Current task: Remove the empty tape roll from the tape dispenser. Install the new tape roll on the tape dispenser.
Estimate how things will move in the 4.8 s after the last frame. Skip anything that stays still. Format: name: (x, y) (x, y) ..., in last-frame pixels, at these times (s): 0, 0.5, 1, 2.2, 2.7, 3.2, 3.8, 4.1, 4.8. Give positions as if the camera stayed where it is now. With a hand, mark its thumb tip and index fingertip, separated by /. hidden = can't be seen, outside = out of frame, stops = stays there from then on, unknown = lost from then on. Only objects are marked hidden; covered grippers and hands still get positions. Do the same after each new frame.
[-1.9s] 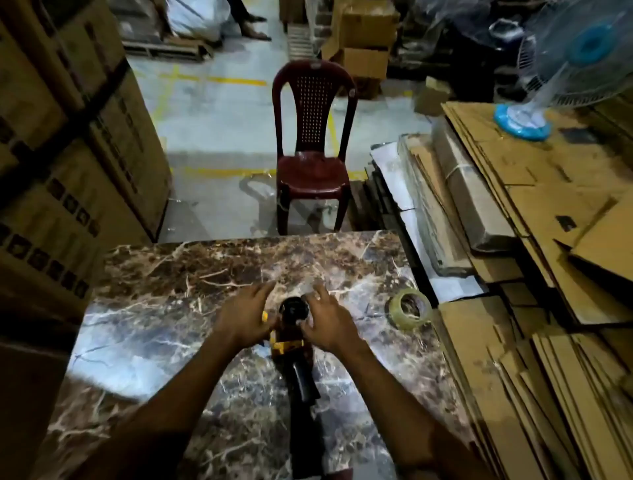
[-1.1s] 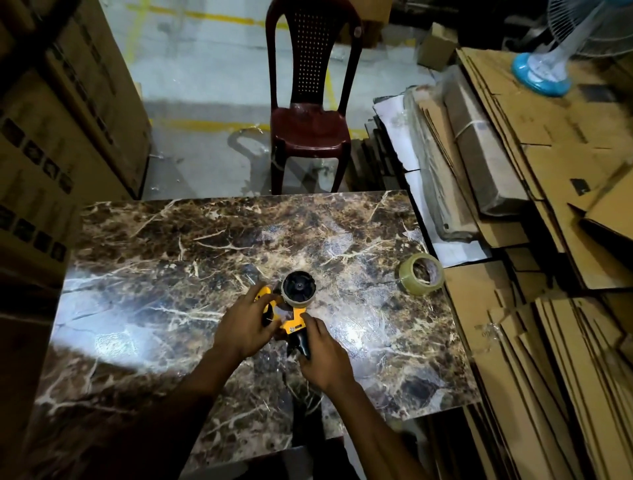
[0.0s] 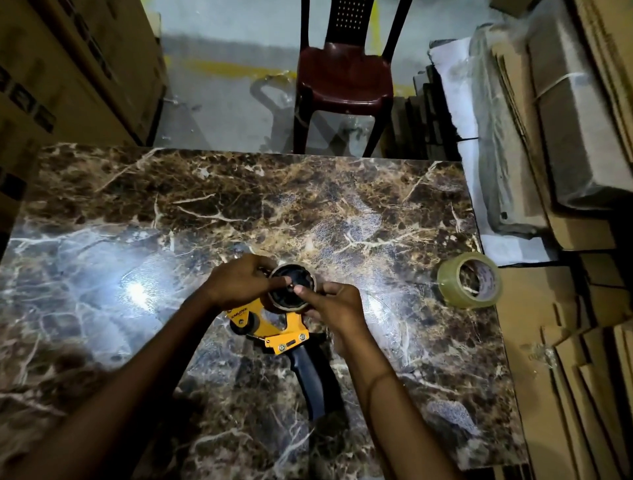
yellow and black tape dispenser: (288, 335) (286, 338) (286, 339) (285, 341) (284, 340) (282, 342) (283, 342) (287, 343) (308, 346)
empty cardboard tape core: (292, 287) (287, 290) (286, 289) (284, 293) (285, 292) (278, 292) (296, 287) (353, 307) (369, 332)
left hand: (291, 276)/(279, 283) (289, 283)/(271, 287) (285, 280)/(286, 279) (279, 288)/(274, 279) (282, 286)/(272, 277) (275, 291)/(273, 278) (257, 291)/(266, 272) (264, 290)/(267, 273) (287, 291)/(290, 274)
right hand: (296, 292)/(309, 296) (304, 282)/(310, 287) (302, 281)/(305, 289) (288, 292)/(302, 287) (287, 289)/(300, 297) (291, 283)/(296, 291) (317, 288)/(313, 282) (374, 307)/(367, 301) (381, 322)/(385, 311)

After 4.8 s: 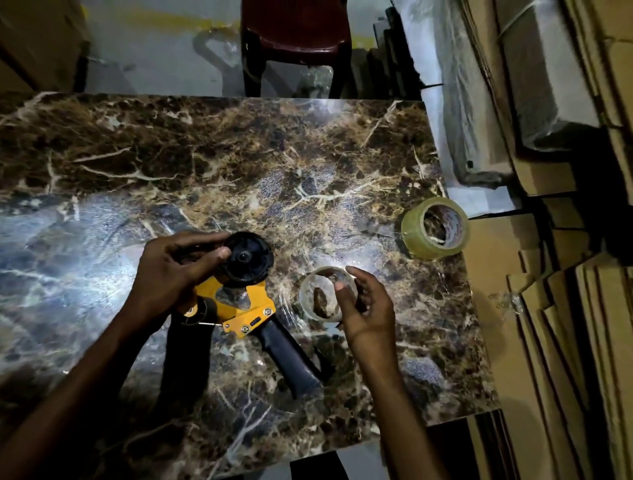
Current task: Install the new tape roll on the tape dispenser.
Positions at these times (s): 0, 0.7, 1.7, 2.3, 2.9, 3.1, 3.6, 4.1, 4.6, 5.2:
yellow and black tape dispenser: (249, 315) (259, 314) (244, 311) (178, 302) (166, 303) (166, 305) (172, 306) (173, 301) (179, 302) (180, 307)
full roll of clear yellowish tape: (434, 228) (437, 229) (356, 203) (252, 201) (159, 234) (156, 237) (165, 242) (164, 239) (163, 242) (172, 250)
left hand: (223, 255)/(226, 235) (233, 252)/(236, 230) (209, 253)/(211, 233) (122, 234)/(136, 223) (103, 243)/(121, 221) (116, 244)/(120, 229) (120, 248)/(127, 226) stops
right hand: (339, 280)/(344, 269) (421, 258)/(463, 247) (342, 227)/(371, 175) (248, 236)/(253, 168) (168, 277)/(132, 200) (156, 283)/(125, 204) (167, 199)/(149, 205) (167, 195)/(155, 203) (163, 199)/(152, 203) (193, 212)/(179, 211)

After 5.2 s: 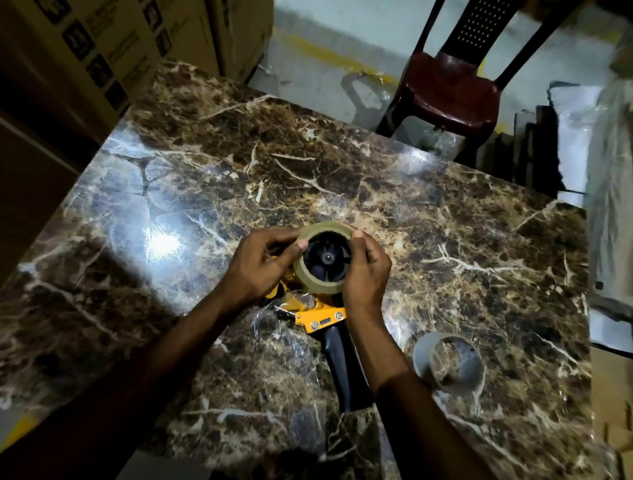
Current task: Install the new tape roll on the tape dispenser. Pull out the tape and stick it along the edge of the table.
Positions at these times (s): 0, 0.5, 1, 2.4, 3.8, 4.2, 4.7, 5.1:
yellow and black tape dispenser: (318, 313) (307, 307) (306, 306) (303, 305) (298, 308) (297, 308) (295, 310) (299, 315)
full roll of clear yellowish tape: (325, 257) (328, 256) (329, 258) (329, 258) (318, 257) (317, 257) (317, 260) (318, 270)
left hand: (305, 239)/(311, 222) (313, 242)/(316, 222) (304, 247)/(299, 208) (268, 314)/(249, 291) (269, 320)/(243, 258) (263, 307)/(238, 255) (260, 309)/(255, 307) (269, 311)/(258, 315)
right hand: (358, 233)/(344, 227) (348, 232)/(339, 219) (346, 241)/(345, 223) (327, 277)/(365, 244) (324, 272)/(353, 242) (325, 274)/(352, 245) (315, 303)/(328, 305) (293, 337)/(286, 363)

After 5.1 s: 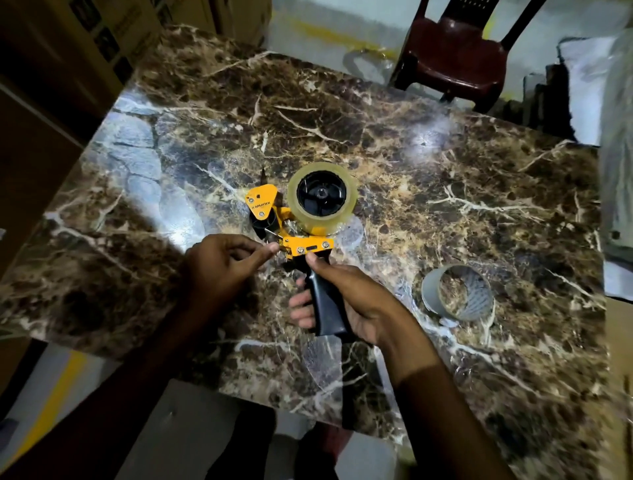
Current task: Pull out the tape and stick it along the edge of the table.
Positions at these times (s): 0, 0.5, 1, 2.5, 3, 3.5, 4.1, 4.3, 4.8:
yellow and black tape dispenser: (306, 242) (303, 241) (303, 240) (306, 241) (308, 241) (310, 242) (312, 242) (317, 246) (350, 290)
full roll of clear yellowish tape: (322, 197) (321, 197) (321, 196) (331, 200) (331, 201) (337, 202) (338, 201) (341, 200) (369, 229)
left hand: (277, 241)/(267, 252) (271, 240)/(261, 251) (267, 243)/(261, 256) (266, 243)/(257, 257) (242, 240)/(251, 231) (248, 213)/(254, 214) (252, 275)/(257, 222) (254, 274)/(256, 222) (251, 266)/(258, 220)
right hand: (301, 260)/(296, 290) (303, 239)/(297, 281) (302, 239)/(298, 279) (277, 282)/(296, 276) (277, 282)/(296, 276) (280, 281)/(299, 275) (281, 275)/(293, 273) (293, 279)/(299, 278) (337, 323)/(351, 331)

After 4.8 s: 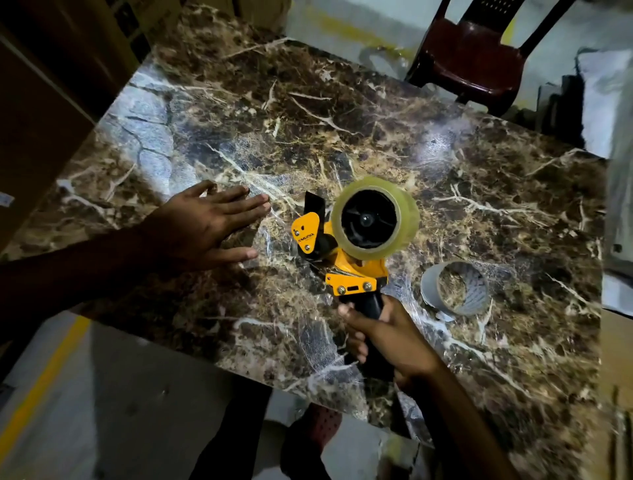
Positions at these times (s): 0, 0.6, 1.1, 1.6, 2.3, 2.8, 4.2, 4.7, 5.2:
yellow and black tape dispenser: (351, 276) (370, 319) (369, 320) (368, 321) (365, 326) (391, 369) (434, 466) outside outside
full roll of clear yellowish tape: (374, 218) (393, 262) (388, 261) (389, 261) (390, 265) (408, 307) (458, 404) (487, 450) outside
left hand: (256, 246)/(265, 202) (259, 251)/(272, 204) (260, 224)/(269, 212) (288, 304)/(305, 254) (293, 331)/(306, 268) (296, 348)/(316, 267) (343, 427)/(358, 333) outside/(384, 391) outside/(408, 421)
right hand: (336, 307)/(349, 316) (355, 354)/(367, 362) (355, 354)/(364, 354) (354, 354)/(362, 354) (339, 362)/(367, 374) (373, 404)/(389, 405) outside outside outside

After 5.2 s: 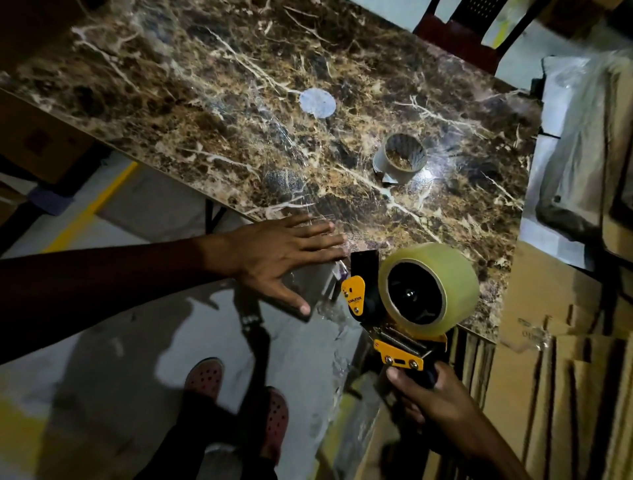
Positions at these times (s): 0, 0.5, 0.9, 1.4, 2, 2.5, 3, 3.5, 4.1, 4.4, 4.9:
yellow and black tape dispenser: (402, 344) (404, 354) (406, 360) (409, 361) (408, 358) (394, 359) (391, 362) (384, 356) (392, 406) (409, 393) (461, 280)
full roll of clear yellowish tape: (427, 289) (428, 298) (432, 301) (436, 303) (434, 301) (418, 301) (419, 307) (412, 302) (426, 359) (448, 346) (520, 254)
left hand: (308, 307)/(345, 245) (315, 315)/(354, 252) (313, 320)/(354, 251) (323, 325)/(353, 254) (318, 329)/(363, 264) (314, 327)/(358, 256) (315, 328)/(354, 254) (314, 328)/(356, 255) (314, 331)/(360, 258) (318, 332)/(360, 257) (336, 308)/(365, 237)
right hand: (385, 369)/(401, 379) (389, 379)/(397, 387) (385, 388)/(405, 400) (392, 387)/(406, 401) (392, 387)/(396, 391) (381, 382)/(391, 393) (372, 384)/(390, 410) (367, 376)/(379, 393) (370, 429)/(378, 452) (381, 408)/(393, 439) (440, 289)/(424, 314)

